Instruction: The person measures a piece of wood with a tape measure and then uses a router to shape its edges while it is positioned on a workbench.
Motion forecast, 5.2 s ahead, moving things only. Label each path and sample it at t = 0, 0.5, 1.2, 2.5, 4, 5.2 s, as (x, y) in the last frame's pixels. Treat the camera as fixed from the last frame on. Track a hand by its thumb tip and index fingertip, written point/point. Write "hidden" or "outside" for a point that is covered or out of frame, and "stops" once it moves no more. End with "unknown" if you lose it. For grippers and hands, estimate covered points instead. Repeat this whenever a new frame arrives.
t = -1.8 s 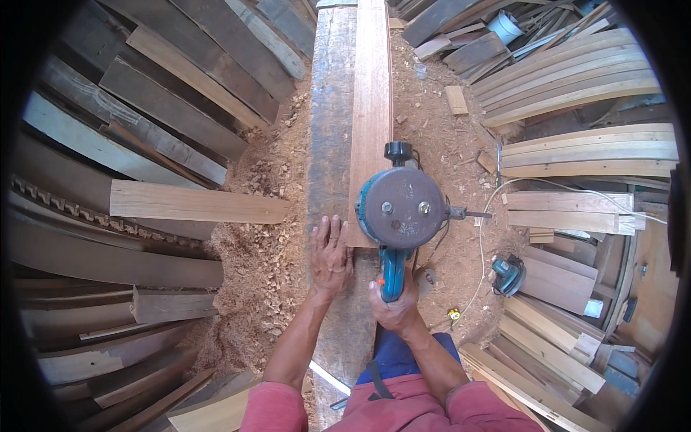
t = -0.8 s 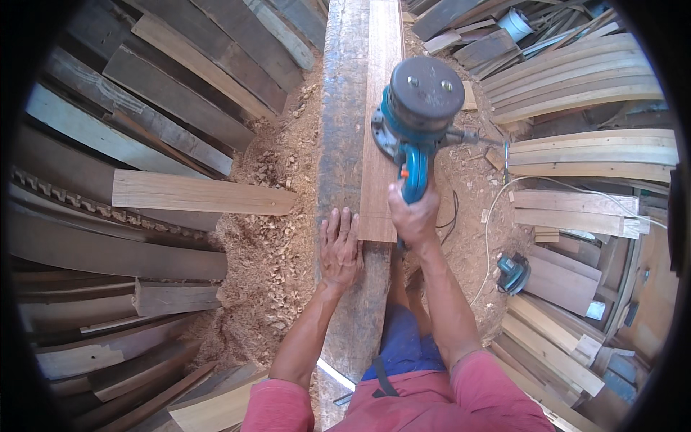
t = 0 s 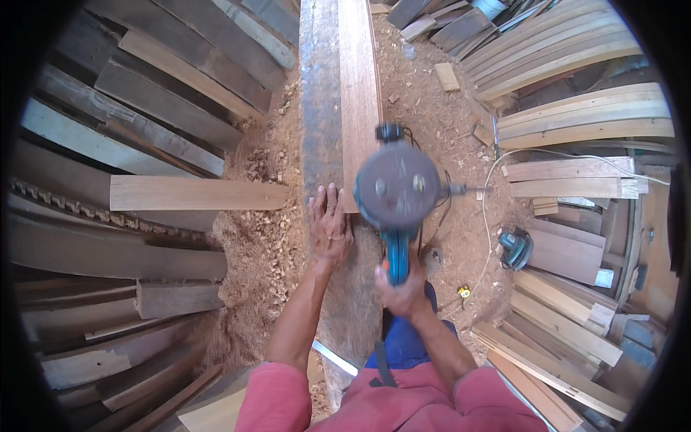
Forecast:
teal electric router with wooden fence: (396, 194) (395, 205) (388, 80) (387, 106) (396, 165) outside
light wooden plank with routed edge: (361, 84) (361, 84) (361, 84) (361, 84) (361, 84) (357, 48)
left hand: (345, 215)/(341, 192) (346, 218)/(342, 192) (345, 214)/(343, 190) (342, 215)/(340, 190) (339, 218)/(339, 193) (347, 86)/(345, 97)
right hand: (379, 271)/(390, 250) (372, 279)/(385, 264) (375, 148)/(384, 127) (374, 183)/(383, 161) (373, 238)/(385, 223) (365, 13)/(369, 2)

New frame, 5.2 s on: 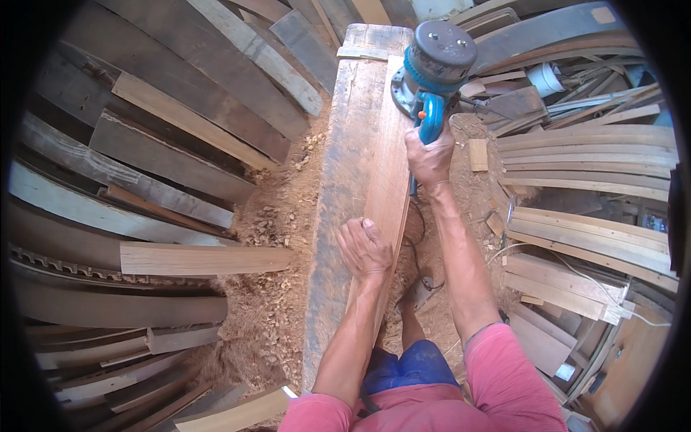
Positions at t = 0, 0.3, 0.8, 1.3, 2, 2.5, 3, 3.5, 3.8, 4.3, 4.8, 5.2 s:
teal electric router with wooden fence: (437, 68) (434, 43) (464, 63) (476, 262) (465, 290) (454, 264) (446, 271) (445, 271) (445, 269) (453, 260) (448, 234) (441, 240)
light wooden plank with routed edge: (389, 189) (389, 182) (389, 177) (383, 187) (380, 180) (373, 179) (386, 200) (387, 193) (382, 194) (377, 196) (364, 185) (340, 177)
left hand: (366, 221)/(362, 226) (368, 224)/(361, 227) (364, 223)/(354, 226) (372, 222)/(339, 209) (364, 250)/(358, 202) (361, 279)/(348, 242) (376, 315)/(355, 277) (377, 315)/(358, 277) (375, 315)/(357, 279) (364, 305)/(351, 269) (354, 273)/(334, 248) (350, 278)/(316, 253)
right hand: (411, 131)/(421, 112) (414, 92)/(423, 78) (465, 77)/(466, 74) (471, 258)/(469, 264) (470, 294)/(470, 299) (465, 269)/(464, 271) (458, 273)/(457, 278) (453, 275)/(452, 278) (452, 271)/(452, 270) (457, 259)/(455, 261) (453, 242)/(451, 240) (441, 259)/(437, 256)

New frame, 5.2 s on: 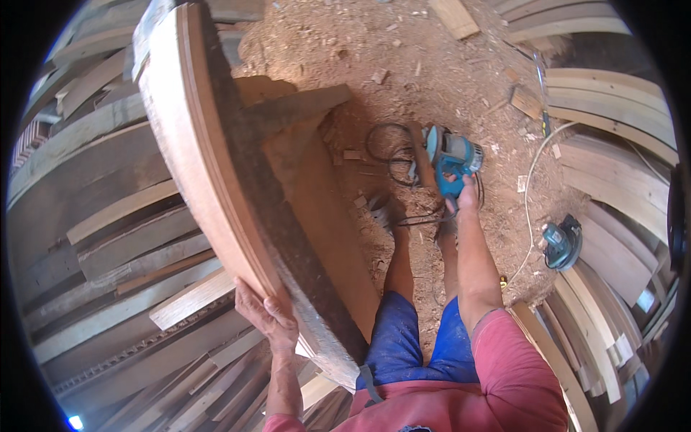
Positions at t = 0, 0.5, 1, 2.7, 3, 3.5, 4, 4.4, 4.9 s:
teal electric router with wooden fence: (452, 158) (455, 169) (456, 172) (456, 172) (456, 172) (456, 172) (456, 172) (460, 167) (485, 220)
light wooden plank with routed edge: (211, 194) (202, 192) (227, 193) (244, 215) (242, 200) (235, 185) (220, 188) (222, 194) (230, 196)
left hand: (271, 302)/(236, 281) (262, 300)/(225, 279) (298, 280)/(232, 263) (275, 300)/(239, 276) (291, 285)/(236, 263) (289, 251)/(226, 232) (272, 257)/(214, 238) (276, 257)/(214, 240) (283, 238)/(219, 225)
right hand: (470, 175)/(464, 172) (459, 197)/(454, 199) (484, 219)/(482, 221) (456, 249)/(456, 249) (476, 247)/(476, 244) (483, 243)/(482, 242) (457, 224)/(467, 209) (460, 203)/(463, 192) (480, 249)/(487, 245)

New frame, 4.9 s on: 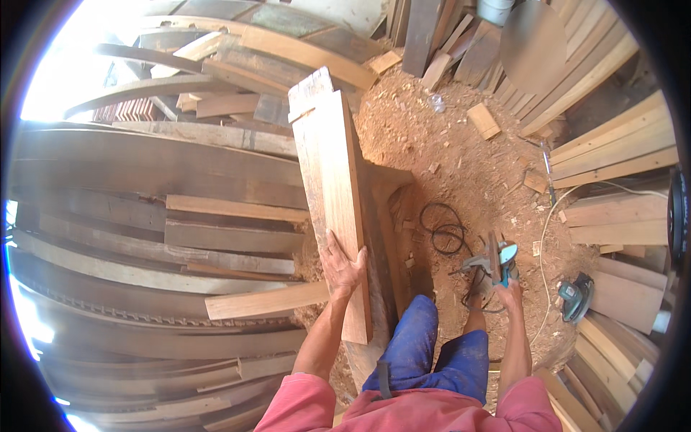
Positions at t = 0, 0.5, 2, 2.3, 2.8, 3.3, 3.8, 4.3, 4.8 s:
teal electric router with wooden fence: (499, 262) (497, 324) (380, 421) (393, 414) outside outside outside outside outside
light wooden plank with routed edge: (342, 211) (325, 256) (336, 290) stops
left hand: (364, 250)/(325, 230) (361, 243)/(337, 230) (380, 405)/(400, 377) (390, 421)/(412, 395) (393, 431)/(416, 406) outside/(411, 410) outside/(412, 416) outside/(410, 419) outside/(406, 420)
right hand: (497, 286)/(503, 285) (512, 326)/(505, 326) outside outside outside outside outside outside outside

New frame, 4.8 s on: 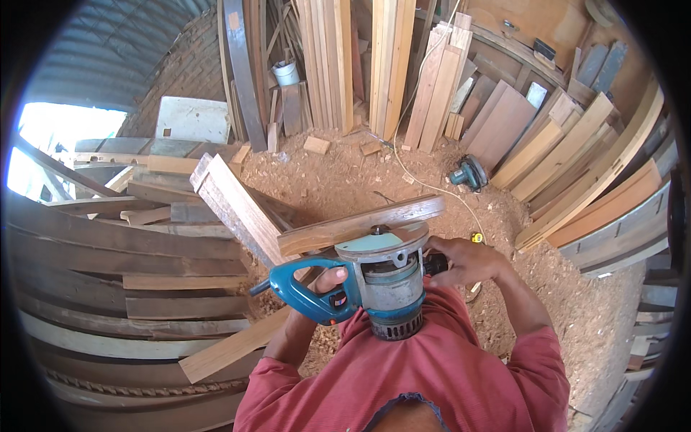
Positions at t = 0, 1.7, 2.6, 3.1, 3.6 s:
teal electric router with wooden fence: (382, 279) (384, 279) (386, 279) (388, 281) (396, 286)
left hand: (363, 271)/(367, 251) (372, 266)/(376, 251) (371, 266)/(377, 251) (361, 280)/(369, 265) (366, 281)/(372, 267)
right hand: (433, 277)/(427, 252) (426, 298)/(393, 276) (445, 249)/(431, 260) (444, 269)/(431, 258) (434, 283)/(432, 262)

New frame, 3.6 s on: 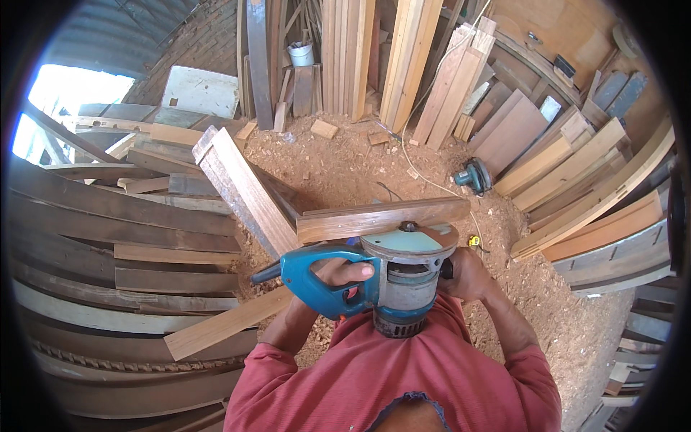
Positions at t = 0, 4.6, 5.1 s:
right hand: (436, 279)/(436, 258) (447, 266)/(445, 242) (435, 278)/(432, 261)

